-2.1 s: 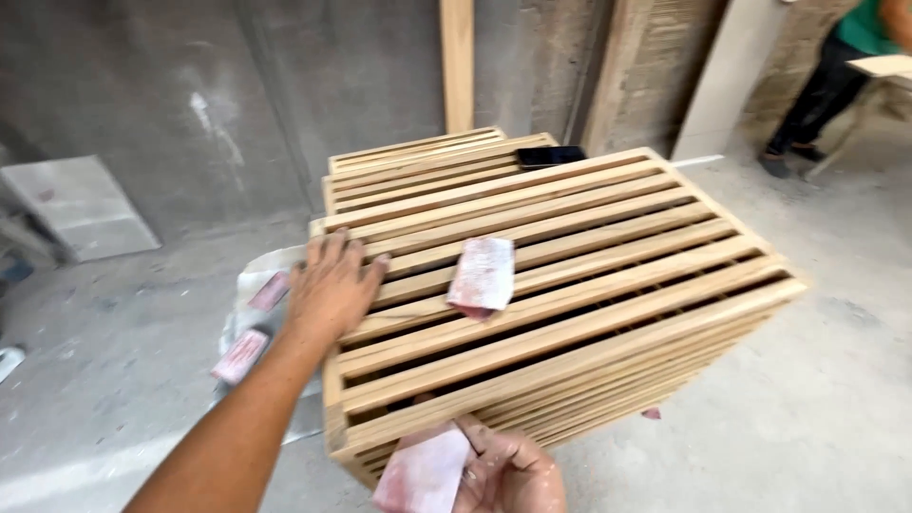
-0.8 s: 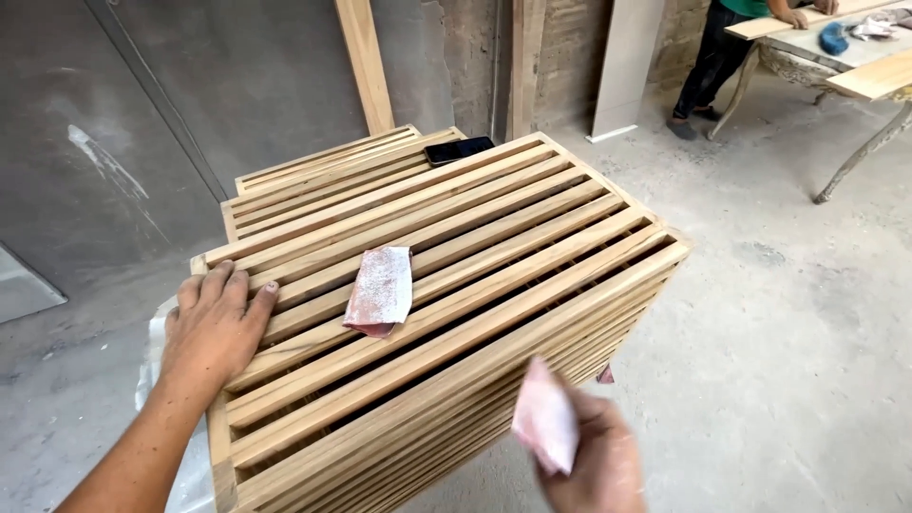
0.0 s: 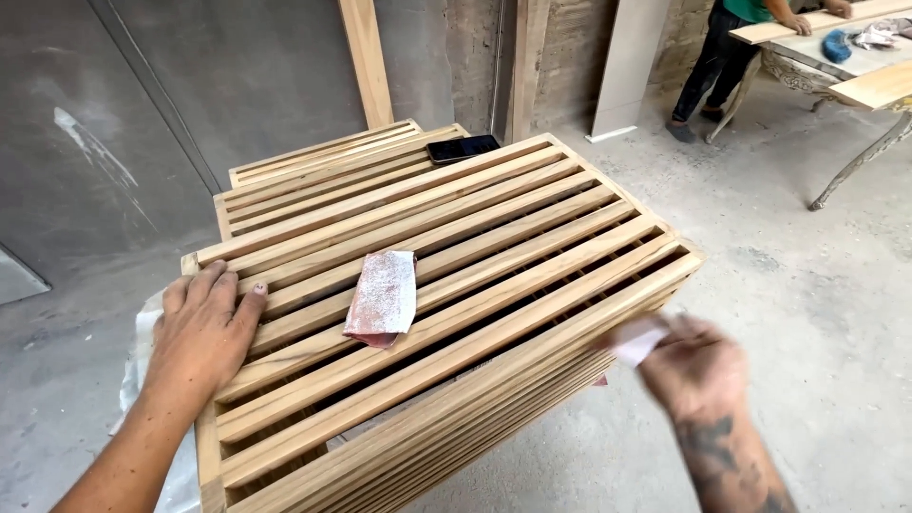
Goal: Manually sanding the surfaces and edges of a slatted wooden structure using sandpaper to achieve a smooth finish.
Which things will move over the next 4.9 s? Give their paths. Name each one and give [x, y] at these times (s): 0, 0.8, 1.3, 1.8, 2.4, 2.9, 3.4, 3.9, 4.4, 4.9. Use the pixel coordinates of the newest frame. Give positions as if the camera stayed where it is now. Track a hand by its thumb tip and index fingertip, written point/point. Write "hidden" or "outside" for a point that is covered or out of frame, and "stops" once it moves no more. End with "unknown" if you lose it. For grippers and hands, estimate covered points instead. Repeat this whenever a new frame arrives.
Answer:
folded pink-white sandpaper sheet: [636, 341] [658, 331] [418, 497] [436, 494] outside [474, 449] [591, 366] [648, 330] [609, 393] [438, 493]
right hand: [673, 331]/[670, 324] [697, 317]/[658, 295] [459, 466]/[455, 457] [440, 466]/[410, 461] [380, 511]/[368, 494] [459, 449]/[467, 440] [589, 359]/[588, 358] [674, 317]/[652, 301] [617, 379]/[613, 352] [454, 485]/[433, 472]

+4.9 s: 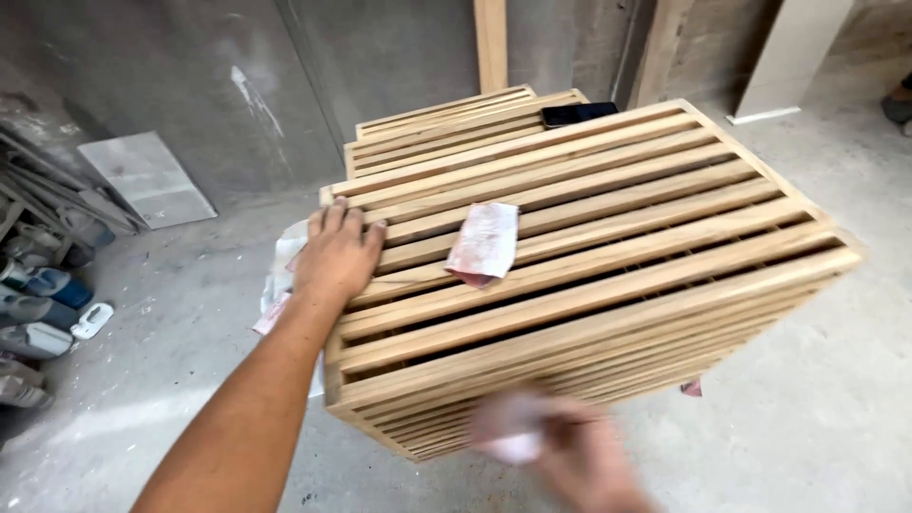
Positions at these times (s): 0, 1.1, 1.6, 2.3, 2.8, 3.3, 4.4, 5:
folded pink-white sandpaper sheet: [509, 427] [662, 373] [745, 341] [775, 335] [752, 372] [714, 330] hidden [395, 427]
left hand: [381, 216]/[361, 204] [386, 219]/[368, 211] [378, 220]/[358, 214] [379, 220]/[358, 215] [363, 251]/[367, 226] [342, 258]/[356, 230] [377, 219]/[354, 208] [379, 221]/[356, 206]
right hand: [524, 424]/[506, 410] [711, 380]/[661, 343] [796, 343]/[755, 311] [816, 333]/[807, 322] [762, 374]/[796, 348] [658, 315]/[730, 308] unknown

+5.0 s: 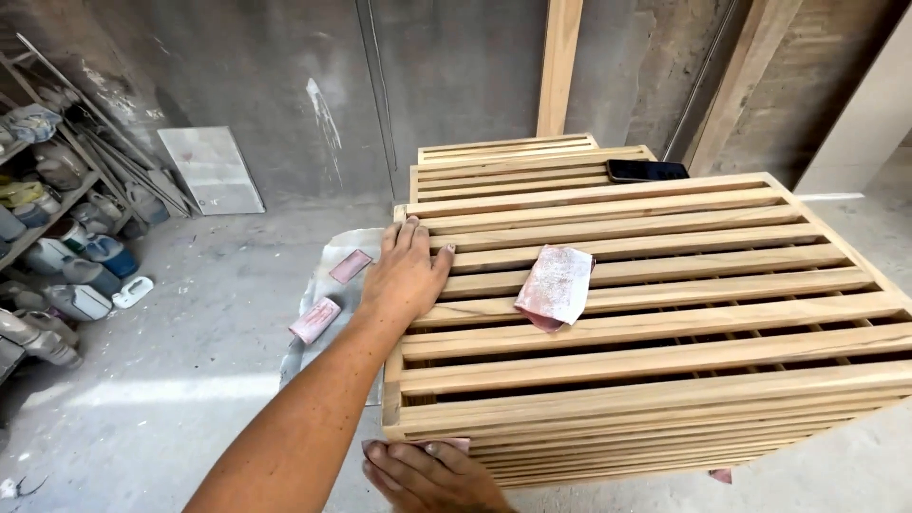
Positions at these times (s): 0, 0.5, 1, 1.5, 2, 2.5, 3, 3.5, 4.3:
folded pink-white sandpaper sheet: [428, 447] [487, 436] [476, 442] [628, 439] [659, 434] [656, 429] [853, 430] [783, 432] hidden
right hand: [412, 478]/[383, 455] [453, 480]/[431, 452] [448, 482]/[428, 451] [584, 487]/[573, 446] [602, 474]/[601, 442] [630, 462]/[617, 450] [858, 471]/[860, 416] [783, 451]/[759, 413] unknown

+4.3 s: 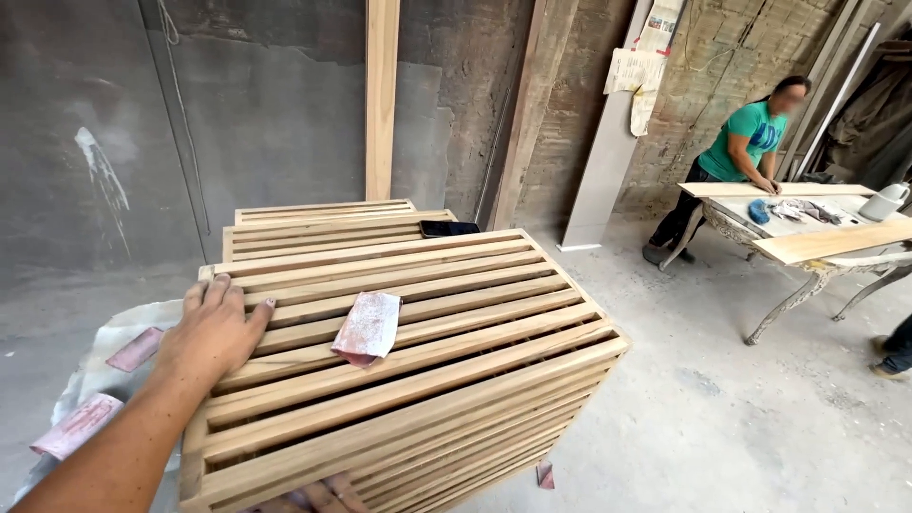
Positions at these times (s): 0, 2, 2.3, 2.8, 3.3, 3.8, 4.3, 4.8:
folded pink-white sandpaper sheet: hidden [480, 437] [479, 435] [502, 427] [554, 398] [447, 481] outside [435, 490]
left hand: [265, 296]/[236, 288] [276, 333]/[249, 321] [273, 332]/[243, 336] [266, 329]/[237, 331] [260, 327]/[235, 336] [266, 328]/[236, 331] stops

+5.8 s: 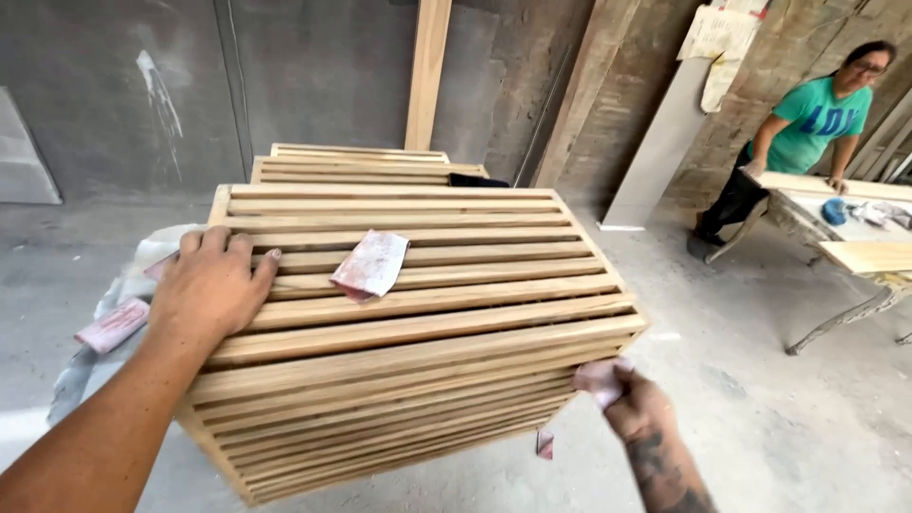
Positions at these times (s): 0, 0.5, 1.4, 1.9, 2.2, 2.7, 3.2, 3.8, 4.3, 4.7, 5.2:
folded pink-white sandpaper sheet: [601, 379] [494, 404] [373, 431] [425, 424] [451, 421] [338, 433] [506, 400] [567, 383] [568, 385] [498, 404] [324, 443]
left hand: [271, 248]/[245, 249] [279, 252]/[252, 248] [280, 251]/[255, 246] [278, 252]/[251, 247] [270, 252]/[244, 249] [276, 251]/[246, 244] [282, 253]/[254, 247] [274, 250]/[247, 250] [258, 250]/[233, 256] [254, 248]/[223, 251] [203, 267]/[216, 251]
right hand: [604, 367]/[594, 352] [518, 386]/[506, 371] [362, 441]/[353, 429] [541, 434]/[519, 398] [478, 440]/[437, 421] [357, 463]/[302, 438] [492, 441]/[466, 403] [565, 406]/[534, 386] [555, 418]/[534, 392] [518, 429]/[474, 410] [354, 467]/[303, 454]

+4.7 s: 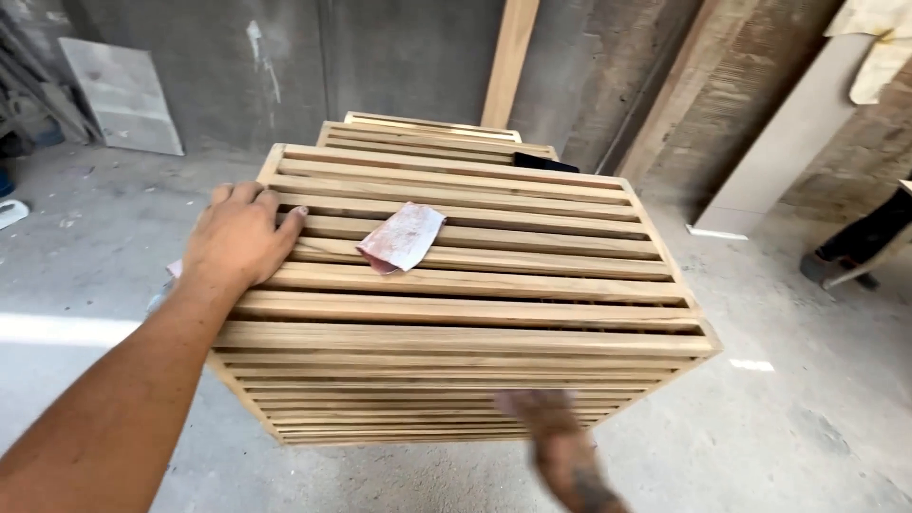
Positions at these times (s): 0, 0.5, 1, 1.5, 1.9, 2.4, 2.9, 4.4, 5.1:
folded pink-white sandpaper sheet: [527, 403] [344, 406] [360, 432] [302, 402] [455, 401] [469, 400] [491, 398] [315, 412] [448, 428]
left hand: [298, 206]/[274, 206] [237, 218]/[255, 204] [345, 434]/[362, 431] [274, 396]/[271, 394] [425, 394]/[439, 391] [454, 404]/[462, 394] [474, 391]/[480, 395] [319, 433]/[317, 423] [434, 439]/[448, 421]
right hand: [546, 434]/[500, 404] [369, 435]/[323, 412] [351, 482]/[347, 443] [659, 284]/[663, 255] [620, 277]/[626, 246] [623, 278]/[626, 250] [621, 273]/[622, 245] [624, 276]/[632, 251] [626, 274]/[634, 251]

